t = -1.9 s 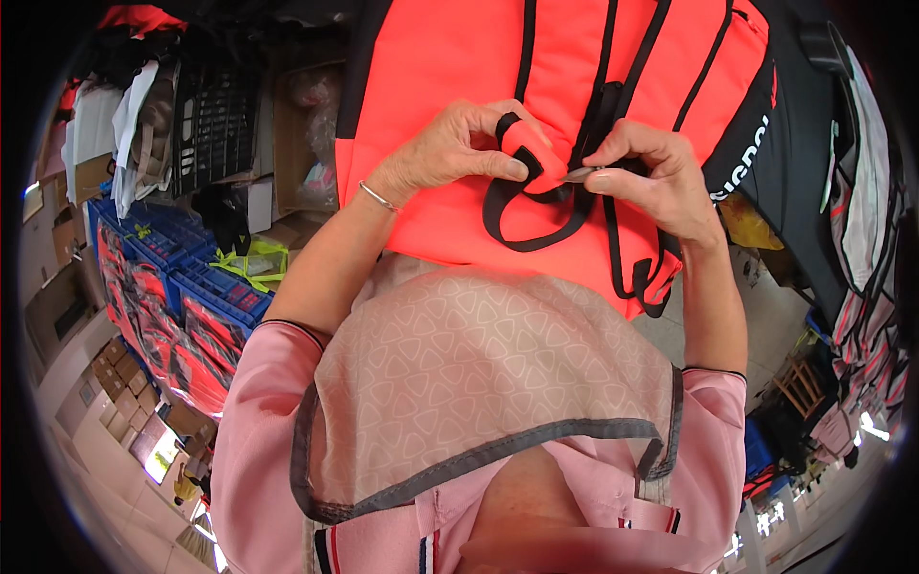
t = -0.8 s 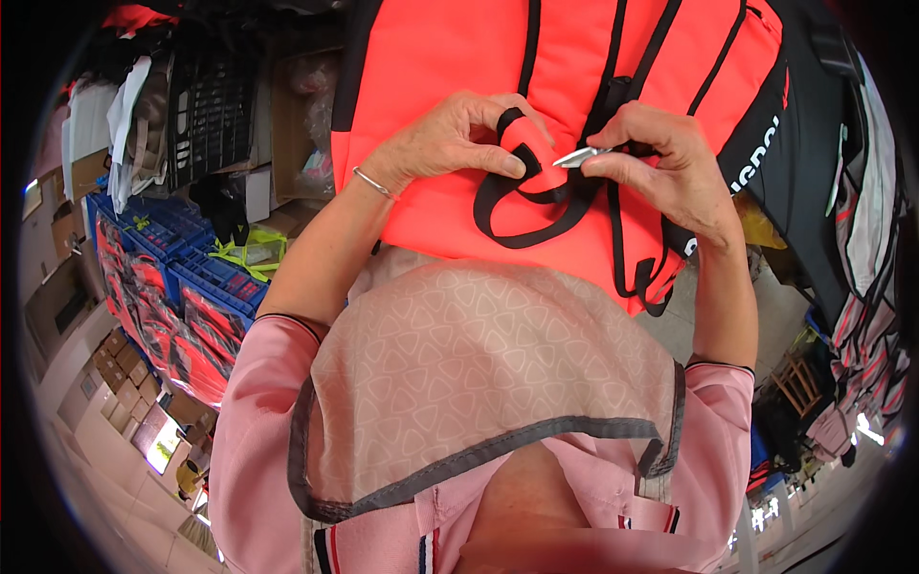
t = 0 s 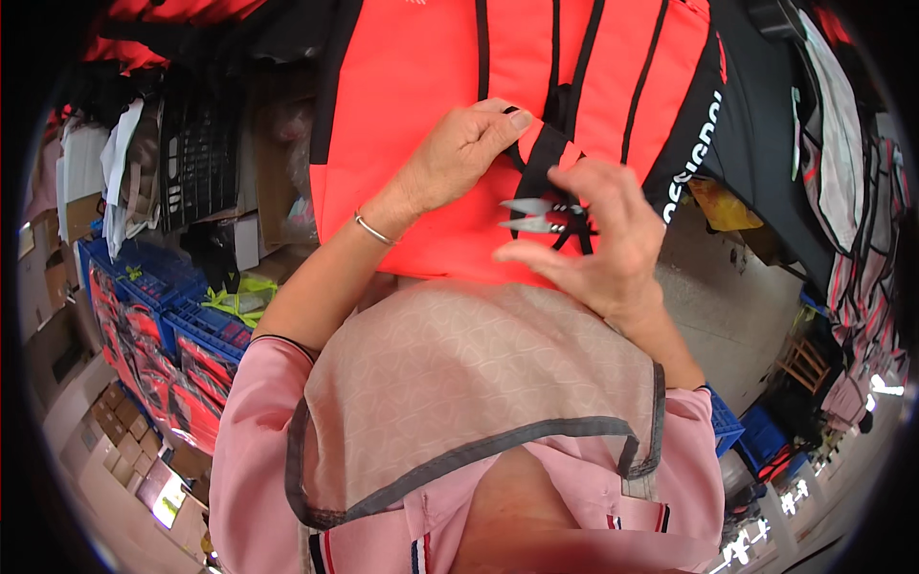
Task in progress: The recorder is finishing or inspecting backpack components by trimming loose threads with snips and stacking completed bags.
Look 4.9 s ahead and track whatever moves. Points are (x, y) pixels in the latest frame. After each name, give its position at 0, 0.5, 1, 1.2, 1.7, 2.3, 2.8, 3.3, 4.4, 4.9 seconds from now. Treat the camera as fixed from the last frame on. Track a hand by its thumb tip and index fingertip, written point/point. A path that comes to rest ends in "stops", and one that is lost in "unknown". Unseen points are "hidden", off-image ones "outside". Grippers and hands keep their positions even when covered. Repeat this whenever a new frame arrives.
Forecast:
black thread snips with orange cord: (553, 217) (585, 158) (619, 182) (594, 187) (552, 183) (598, 182) (588, 179) (592, 172) (575, 99) (596, 121)
left hand: (524, 115)/(514, 145) (536, 151)/(527, 158) (537, 160)/(513, 175) (536, 167)/(510, 181) (533, 167)/(527, 175) (526, 161)/(509, 177) (522, 160)/(492, 181) (530, 154)/(534, 160) (556, 173)/(522, 176) (546, 162)/(532, 173)
right hand: (512, 236)/(565, 174) (567, 164)/(575, 149) (597, 173)/(597, 159) (590, 193)/(577, 167) (581, 188)/(571, 167) (587, 185)/(597, 172) (581, 179)/(585, 178) (599, 165)/(602, 168) (565, 100)/(573, 95) (576, 117)/(595, 100)

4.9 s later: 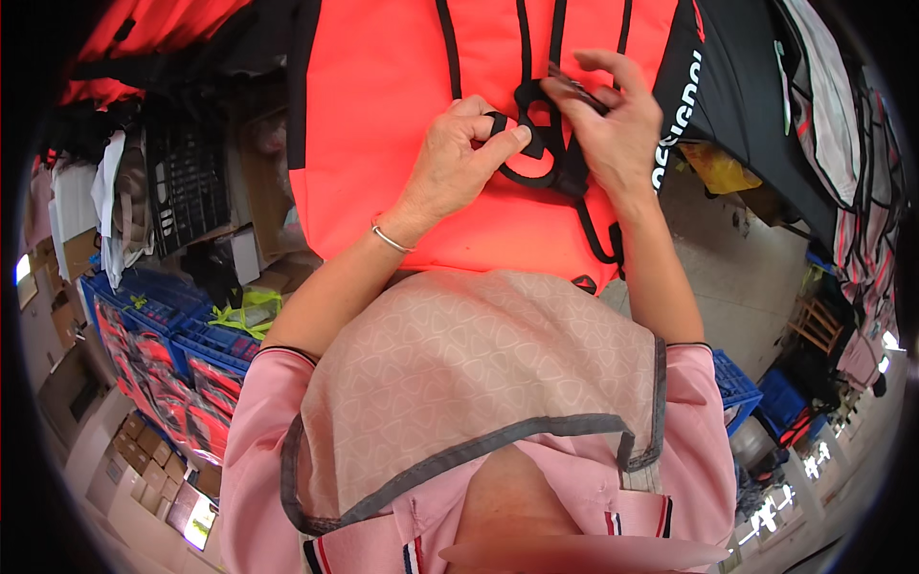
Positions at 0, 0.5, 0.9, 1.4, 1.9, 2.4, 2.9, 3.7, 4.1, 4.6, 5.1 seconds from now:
neon orange-red Rossignol backpack: (485, 100) (495, 103) (495, 103) (494, 105) (499, 107) (495, 105) (496, 106) (485, 81) (502, 66) stops
black thread snips with orange cord: (577, 92) (541, 206) (540, 202) (587, 201) (537, 188) (650, 157) (633, 162) (758, 123) (744, 41) stops
white and green toothbrush: hidden hidden hidden hidden hidden hidden hidden (793, 86) (780, 68) (800, 31) outside
left hand: (529, 138)/(517, 151) (529, 140)/(485, 159) (528, 138)/(482, 154) (527, 140)/(482, 159) (528, 142)/(488, 158) (528, 137)/(483, 153) (493, 178)/(478, 186) (327, 196)/(289, 201) (353, 159)/(321, 141) outside outside
right hand: (556, 90)/(574, 70) (558, 188)/(541, 171) (547, 176)/(543, 160) (596, 186)/(569, 166) (548, 173)/(529, 166) (603, 161)/(604, 167) (586, 163)/(587, 152) (745, 110)/(755, 101) (771, 76)/(779, 74) (809, 65)/(817, 62) outside

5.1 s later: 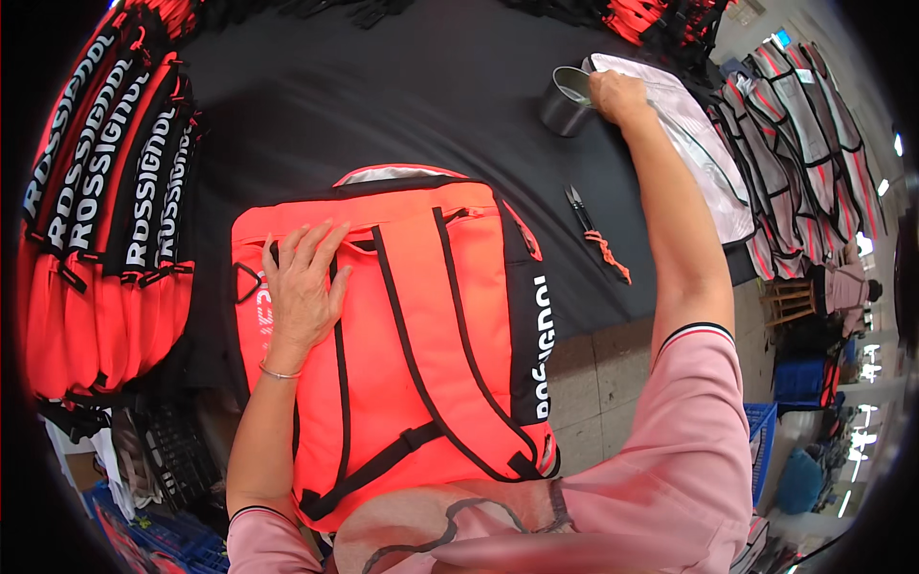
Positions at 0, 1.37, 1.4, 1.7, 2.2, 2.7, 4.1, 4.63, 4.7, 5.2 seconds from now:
neon orange-red Rossignol backpack: (391, 342) (391, 342) (391, 342) (391, 342) (391, 342) (391, 342) (391, 342) (391, 342) (394, 349) (380, 322)
white and green toothbrush: (586, 98) (431, 228) (435, 227) (493, 222) (487, 216) (389, 222) (519, 190) (619, 200) stops
left hand: (344, 269)/(344, 224) (471, 333)/(447, 284) (471, 333)/(447, 285) (470, 335)/(447, 287) (364, 298)/(356, 236) (343, 345)/(332, 297) (334, 345)/(327, 298) (232, 318)/(200, 291) (234, 336)/(203, 315) (183, 376)/(187, 358)
right hand: (601, 88)/(603, 88) (465, 223)/(469, 214) (465, 222)/(470, 213) (517, 222)/(527, 211) (511, 223)/(520, 213) (413, 225)/(413, 216) (554, 186)/(555, 175) (625, 217)/(636, 201) (596, 231)/(604, 219) (619, 257)/(614, 236)

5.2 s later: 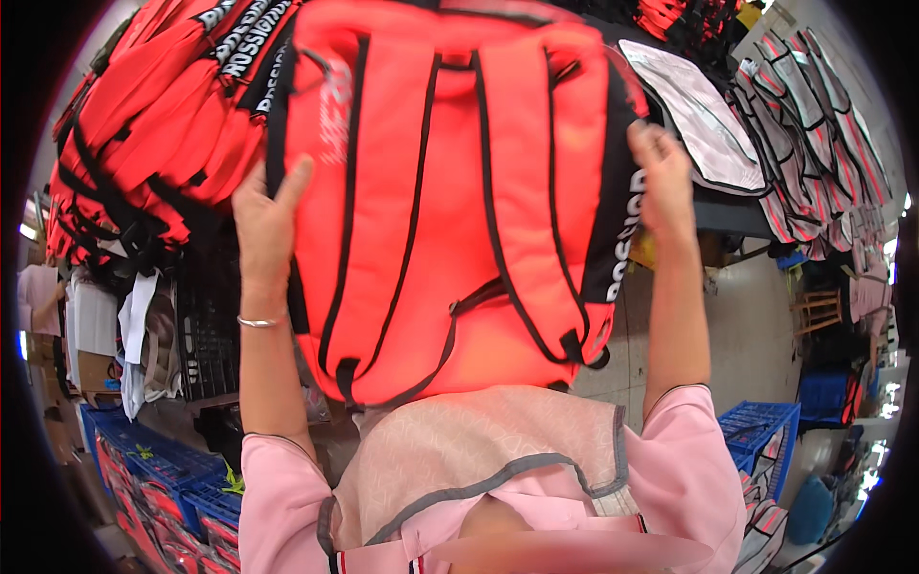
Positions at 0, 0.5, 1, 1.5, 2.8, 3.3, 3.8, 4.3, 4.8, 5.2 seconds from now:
neon orange-red Rossignol backpack: (452, 201) (464, 84) (505, 50) (456, 192) (449, 183) (446, 181) (445, 184) (439, 162) (410, 120) (410, 120)
left hand: (303, 158)/(303, 158) (175, 14)/(212, 17) (189, 19)/(212, 51) (331, 152)/(325, 146) (341, 258)/(343, 249) (338, 264)/(345, 254) (320, 279)/(301, 277) outside (211, 23)/(203, 34) unknown
right hand: (632, 124)/(631, 126) outside (802, 85)/(778, 52) (577, 157)/(589, 139) (553, 177)/(570, 144) (547, 181)/(568, 148) (549, 181)/(568, 147) (552, 121)/(556, 87) (543, 144)/(541, 116) (537, 52)/(531, 39)

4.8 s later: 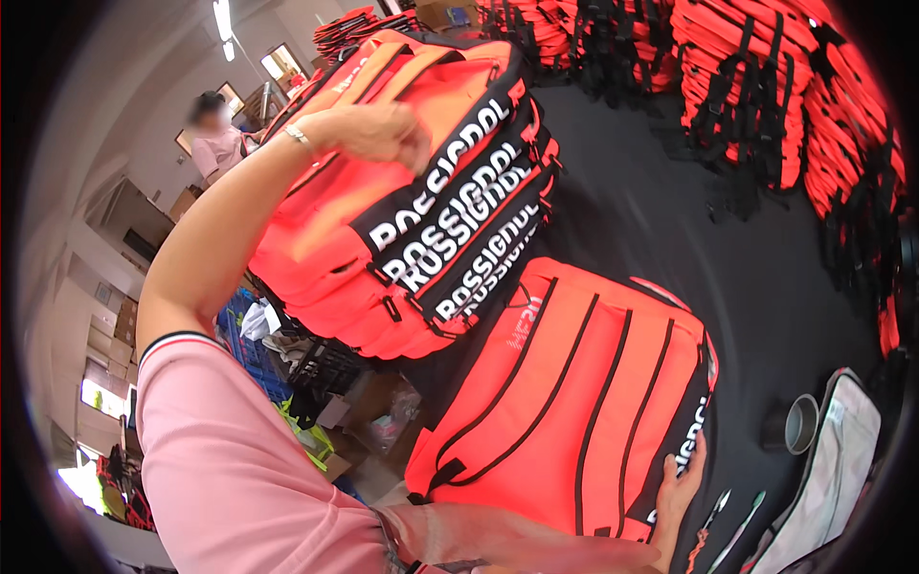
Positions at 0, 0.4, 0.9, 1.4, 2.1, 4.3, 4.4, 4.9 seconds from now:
stack of orange-red Rossignol backpacks: (409, 201) (409, 201) (400, 206) (443, 260) (411, 257) (481, 266) (465, 281) (413, 233)
left hand: (413, 169)/(407, 172) (317, 56)/(317, 56) (371, 30)/(383, 14) (412, 92)/(428, 86) (364, 68)/(371, 60) (336, 328)/(363, 313) (338, 330)/(361, 318) (337, 318)/(369, 305)
right hand: (672, 462)/(698, 432) (720, 420)/(733, 392) (448, 35)/(458, 18) (470, 125)/(487, 98) (469, 127)/(485, 101) (529, 212)/(528, 166) (435, 221)/(416, 185) (421, 249)/(428, 217)

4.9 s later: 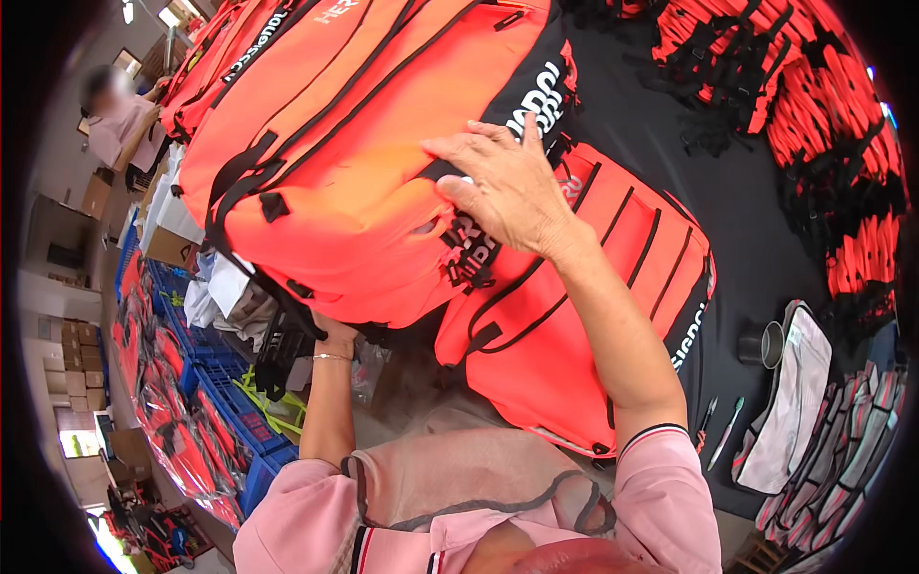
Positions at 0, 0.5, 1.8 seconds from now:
neon orange-red Rossignol backpack: (589, 316) (589, 316) (646, 115)
stack of orange-red Rossignol backpacks: (373, 158) (412, 142) (295, 233)
left hand: (302, 276)/(331, 250) (314, 235)/(333, 216) unknown
right hand: (441, 185)/(437, 143) (469, 132)/(460, 107) (776, 198)/(775, 188)

